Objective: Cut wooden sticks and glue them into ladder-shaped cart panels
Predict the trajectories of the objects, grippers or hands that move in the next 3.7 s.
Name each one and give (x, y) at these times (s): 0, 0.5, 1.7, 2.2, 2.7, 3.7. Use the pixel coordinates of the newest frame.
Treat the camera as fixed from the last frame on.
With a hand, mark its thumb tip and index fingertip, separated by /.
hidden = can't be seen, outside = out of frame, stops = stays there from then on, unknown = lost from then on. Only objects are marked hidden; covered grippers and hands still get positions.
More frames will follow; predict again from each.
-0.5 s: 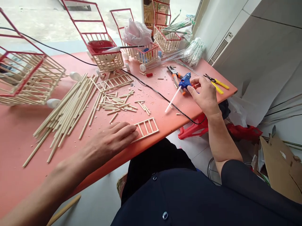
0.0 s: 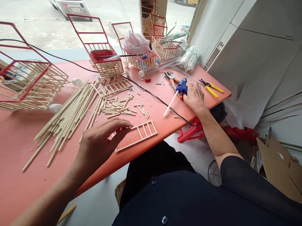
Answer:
blue hot glue gun: (182, 87) (203, 69) hidden hidden hidden (146, 111)
short wooden stick: (131, 128) (116, 118) (115, 108) (115, 109) (116, 108) (107, 109)
left hand: (128, 127)/(131, 131) (124, 117)/(115, 113) (123, 111)/(119, 109) (121, 112)/(118, 110) (118, 110)/(118, 110) (102, 107)/(98, 107)
right hand: (182, 93)/(185, 87) (198, 73)/(193, 76) unknown

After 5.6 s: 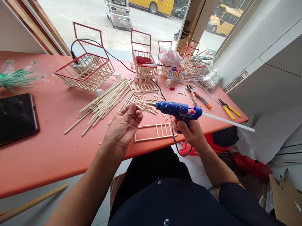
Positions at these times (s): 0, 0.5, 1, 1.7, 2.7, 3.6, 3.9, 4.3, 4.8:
blue hot glue gun: hidden (174, 118) (172, 119) (169, 121) (167, 122) (194, 104) (211, 100) (205, 104) (204, 105)
short wooden stick: (139, 106) (140, 107) (138, 107) (139, 109) (139, 109) (135, 109) (141, 114) (153, 125) (153, 124)
left hand: (139, 97)/(133, 106) (136, 105)/(136, 106) (131, 104)/(134, 107) (134, 106)/(133, 107) (135, 105)/(132, 109) (137, 101)/(130, 107) (140, 108)/(135, 110) (156, 118)/(148, 121) (157, 121)/(151, 122)

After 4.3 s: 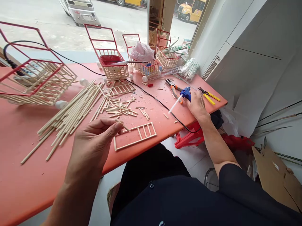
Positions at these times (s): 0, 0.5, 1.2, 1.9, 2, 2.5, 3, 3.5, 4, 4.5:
ladder-shaped wooden panel: (135, 136) (135, 136) (135, 136) (135, 136) (135, 136) (135, 136) (130, 136) (125, 128) (128, 127) (128, 127)
short wooden stick: (126, 128) (129, 127) (132, 129) (130, 126) (132, 124) (141, 123) (134, 125) (133, 126) (130, 125) (129, 124)
left hand: (127, 121)/(121, 125) (132, 123)/(127, 125) (136, 128)/(131, 128) (125, 129)/(123, 128) (123, 129)/(123, 127) (123, 130)/(124, 135) (122, 131)/(121, 135) (117, 124)/(116, 132) (117, 126)/(118, 137) (116, 126)/(119, 133)
right hand: (184, 99)/(189, 94) (176, 96)/(176, 92) (128, 138)/(134, 133) (132, 126)/(137, 129) (134, 126)/(138, 128) (142, 126)/(145, 126) (136, 127)/(139, 129) (137, 128)/(138, 129) (135, 125)/(135, 128) (133, 125)/(134, 128)

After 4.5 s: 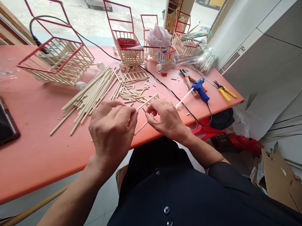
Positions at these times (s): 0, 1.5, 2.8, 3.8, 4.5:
ladder-shaped wooden panel: (144, 113) (145, 107) (155, 96) (160, 96) (162, 96)
short wooden stick: (144, 111) (142, 108) (150, 98) (155, 99) (155, 99)
left hand: (134, 111)/(136, 118) (132, 100)/(133, 105) (124, 88)/(119, 81) (151, 97)/(148, 102) (151, 99)/(147, 108)
right hand: (148, 113)/(149, 115) (153, 103)/(155, 109) (163, 95)/(161, 103) (165, 97)/(161, 104) (165, 98)/(162, 105)

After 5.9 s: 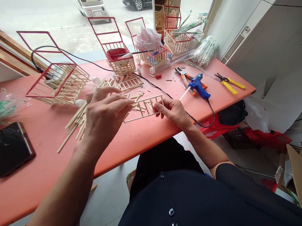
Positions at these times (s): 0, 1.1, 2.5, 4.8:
blue hot glue gun: (198, 85) (199, 85) (167, 85) (184, 89)
ladder-shaped wooden panel: (142, 109) (126, 73) (124, 77) (153, 106)
short wooden stick: (141, 109) (125, 74) (122, 77) (152, 106)
left hand: (132, 102)/(135, 106) (115, 62)/(117, 75) (108, 68)/(114, 85) (124, 122)/(148, 100)
right hand: (151, 104)/(154, 110) (196, 94)/(201, 85) (161, 97)/(159, 104) (192, 90)/(183, 107)

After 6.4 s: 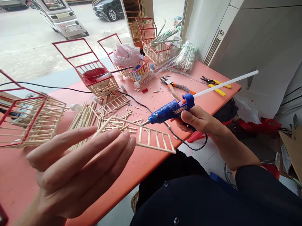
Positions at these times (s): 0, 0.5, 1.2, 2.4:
blue hot glue gun: (173, 110) (169, 111) (170, 107) (158, 117)
ladder-shaped wooden panel: (141, 135) (132, 123) (122, 110) (117, 115)
short wooden stick: (140, 135) (131, 123) (121, 111) (119, 116)
right hand: (179, 113)/(181, 126) (176, 116)/(182, 126) (170, 113)/(168, 123) (155, 127)/(166, 131)

